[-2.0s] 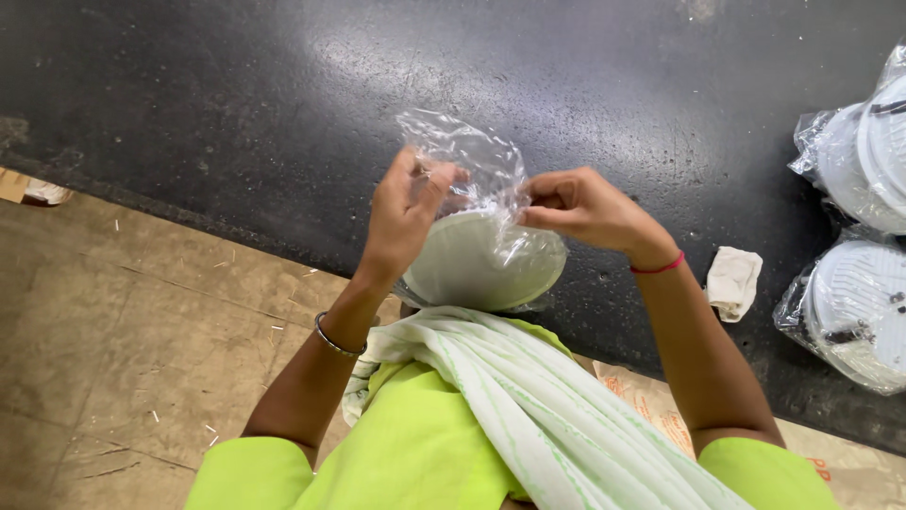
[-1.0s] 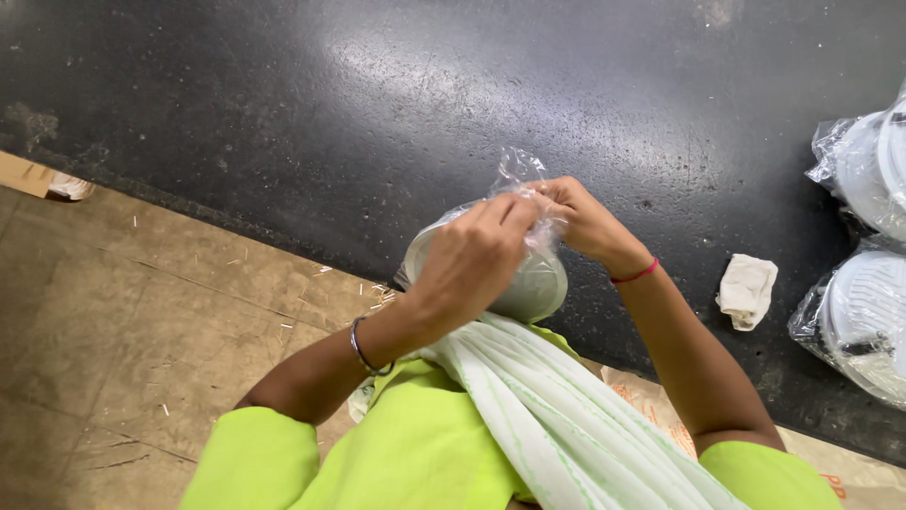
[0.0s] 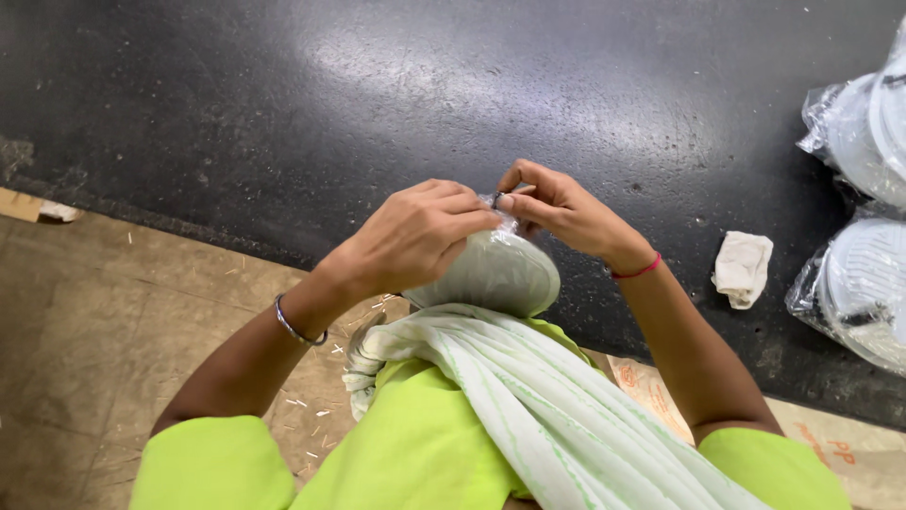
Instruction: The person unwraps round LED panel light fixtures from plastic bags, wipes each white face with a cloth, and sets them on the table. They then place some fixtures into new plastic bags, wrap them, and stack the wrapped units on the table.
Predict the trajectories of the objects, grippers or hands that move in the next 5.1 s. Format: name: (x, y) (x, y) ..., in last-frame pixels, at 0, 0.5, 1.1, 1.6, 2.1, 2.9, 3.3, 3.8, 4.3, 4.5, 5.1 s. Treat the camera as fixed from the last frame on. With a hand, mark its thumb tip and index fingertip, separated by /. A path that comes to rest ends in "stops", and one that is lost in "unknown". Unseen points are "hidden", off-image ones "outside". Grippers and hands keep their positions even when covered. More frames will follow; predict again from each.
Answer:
round white LED fixture in clear plastic bag: (488, 269) (494, 283) outside outside stops
round white LED panel fixture: hidden hidden hidden hidden hidden outside outside (378, 70) (450, 64) (551, 85) (669, 217)
round white LED panel fixture: hidden hidden hidden hidden hidden hidden (376, 41) (361, 150) (373, 76) (447, 71) (566, 33)
round white LED panel fixture: hidden hidden hidden hidden hidden outside (379, 61) (365, 163) (383, 165) stops
round white LED panel fixture: hidden hidden hidden hidden hidden outside (403, 93) (395, 87) (388, 81) stops
left hand: (465, 232)/(492, 219) (506, 264)/(510, 235) (558, 224)/(552, 181) (583, 241)/(578, 207) (410, 9)/outside outside (363, 64)/(337, 40) (305, 83)/(311, 67) (316, 72)/(315, 73) (382, 62)/(377, 61) (522, 26)/(510, 26)
right hand: (507, 199)/(498, 203) (500, 276)/(512, 232) outside outside (866, 239)/(878, 225) (519, 158)/(519, 132) (418, 60)/outside (404, 144)/(381, 113) (487, 131)/(492, 87) (588, 121)/(602, 98) (713, 274)/(718, 264)

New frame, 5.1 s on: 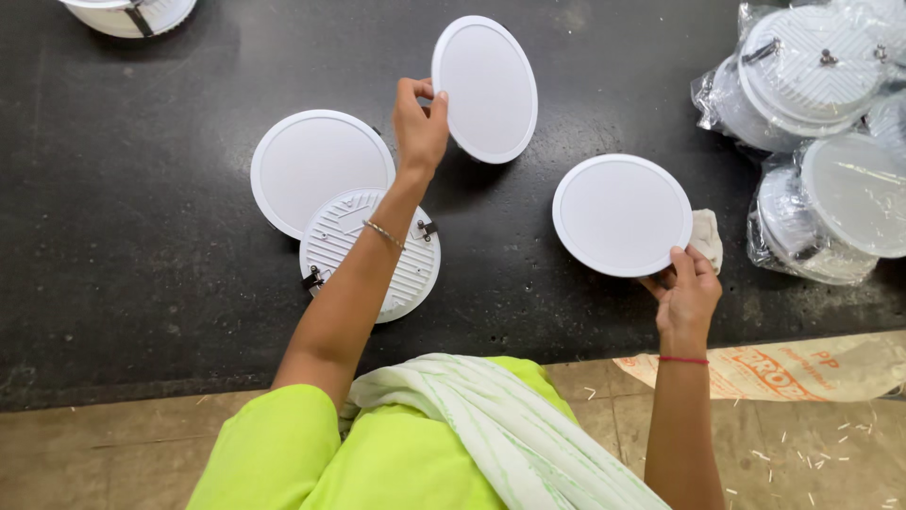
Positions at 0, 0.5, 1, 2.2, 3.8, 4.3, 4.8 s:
round white LED panel fixture: (621, 214) (594, 182) stops
round white LED panel fixture: (369, 256) (369, 256) (378, 255) (476, 279) stops
small off-white cloth: (706, 238) (706, 238) (706, 238) (692, 235) outside hidden hidden
left hand: (443, 92)/(432, 94) (428, 126)/(408, 93) (273, 200)/(239, 182) (328, 203)/(297, 161) (857, 262)/(845, 254) (774, 311)/(754, 284) (728, 328)/(715, 301)
right hand: (676, 252)/(675, 241) (614, 228)/(627, 213) (409, 213)/(406, 202) (695, 239)/(714, 234) outside unknown

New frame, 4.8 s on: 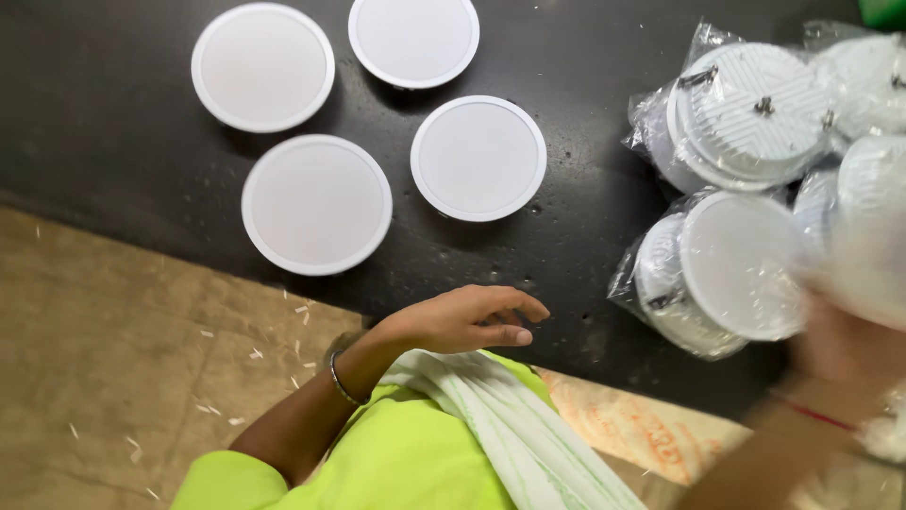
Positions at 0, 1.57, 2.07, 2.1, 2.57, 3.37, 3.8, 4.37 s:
round white LED panel fixture: (317, 204) (317, 204) (346, 208) (343, 207) (338, 212) (347, 217) stops
small off-white cloth: hidden hidden (397, 145) (381, 147) (331, 144) (345, 128) (364, 133) (339, 132)
translucent plastic bottle with red symbols: (866, 255) hidden (550, 82) stops
left hand: (524, 337)/(540, 313) (253, 215)/(260, 194) (280, 217)/(287, 191) (282, 219)/(288, 189) (282, 230)/(298, 178) (288, 235)/(304, 185) stops

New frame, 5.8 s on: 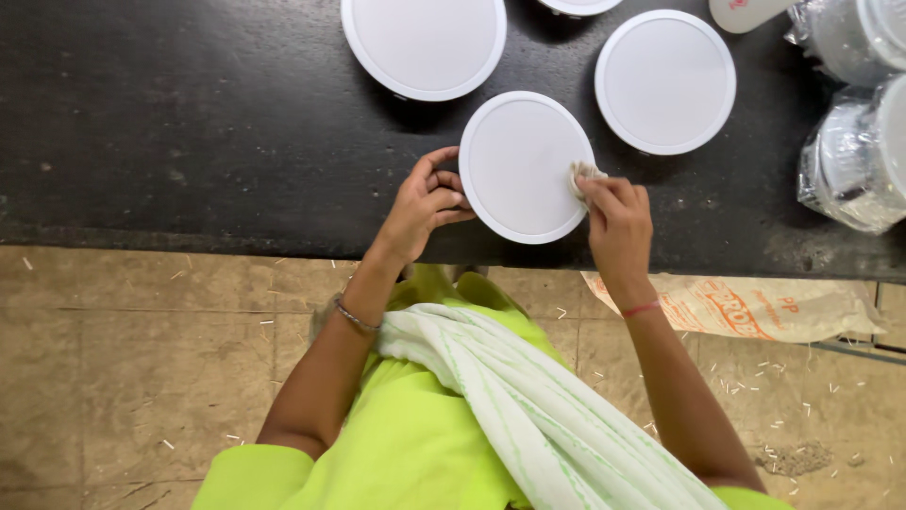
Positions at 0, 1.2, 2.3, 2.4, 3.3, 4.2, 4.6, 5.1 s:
round white LED panel fixture: (527, 167) (494, 176) (503, 171) (504, 173) (506, 170) (503, 173) stops
small off-white cloth: (585, 180) (541, 206) (534, 119) (544, 130) (536, 124) (581, 162) (551, 121) (540, 113)
left hand: (457, 188)/(459, 151) (431, 173)/(433, 123) (520, 159)/(503, 100) (519, 158)/(498, 99) (533, 163)/(511, 96) (469, 138)/(446, 97) (444, 184)/(433, 152) (442, 185)/(435, 153)
right hand: (582, 208)/(564, 188) (550, 230)/(536, 211) (557, 146)/(541, 130) (563, 152)/(544, 136) (558, 144)/(543, 136) (594, 174)/(587, 157) (561, 134)/(555, 122) (561, 139)/(549, 136)

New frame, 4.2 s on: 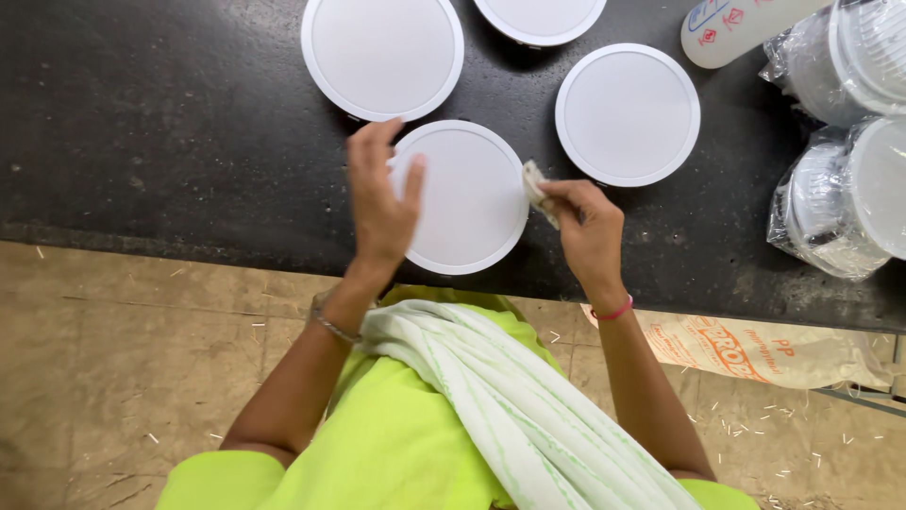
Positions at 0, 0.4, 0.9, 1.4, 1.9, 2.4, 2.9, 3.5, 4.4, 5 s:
round white LED panel fixture: (627, 115) (627, 115) (627, 115) (627, 115) (627, 115) (627, 115) (623, 115) (627, 119) (635, 113) (719, 150)
small off-white cloth: (538, 190) (512, 147) (502, 139) (503, 156) (522, 272) (655, 154) (595, 158) (667, 92) (616, 186) (671, 202)
left hand: (423, 161)/(399, 120) (402, 204)/(395, 171) (400, 205)/(398, 172) (398, 203)/(396, 170) (391, 194)/(392, 168) (553, 160)/(539, 124) (560, 156)/(551, 108) (570, 163)/(558, 108) (571, 150)/(561, 104) (395, 161)/(349, 142)
right hand: (551, 203)/(543, 185) (522, 161)/(516, 148) (523, 166)/(510, 162) (521, 165)/(510, 159) (544, 272)/(531, 263) (669, 176)/(668, 163) (608, 186)/(597, 163) (655, 119)/(652, 88) (634, 208)/(626, 187) (673, 211)/(674, 196)

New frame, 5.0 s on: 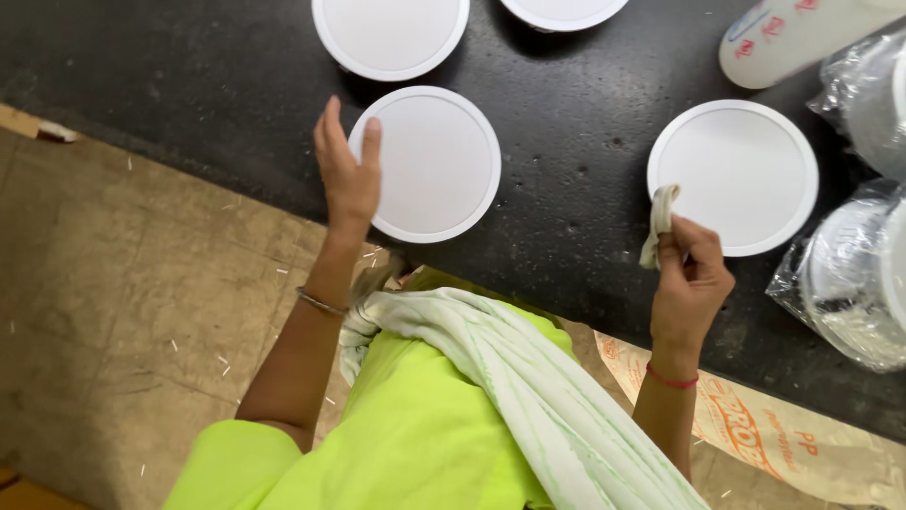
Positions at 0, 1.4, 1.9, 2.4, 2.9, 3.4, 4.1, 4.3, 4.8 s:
round white LED panel fixture: (423, 164) (485, 162) (487, 162) (491, 168) (551, 197) stops
round white LED panel fixture: (391, 17) (391, 17) (391, 17) (391, 17) (391, 17) (408, 6) (394, 7) stops
small off-white cloth: (660, 224) (567, 186) (564, 169) (529, 273) (486, 166) (363, 39) outside (350, 22) outside
left hand: (381, 120)/(345, 94) (442, 110)/(473, 111) (445, 109)/(471, 110) (442, 112)/(473, 111) (348, 55)/(358, 40) (362, 30)/outside (362, 36)/outside (335, 10)/outside (356, 36)/outside
right hand: (661, 234)/(665, 217) (583, 199)/(566, 180) (585, 190)/(565, 176) (557, 282)/(540, 267) (504, 184)/(496, 164) (385, 71)/(363, 40) outside (381, 55)/(352, 19) (486, 15)/outside

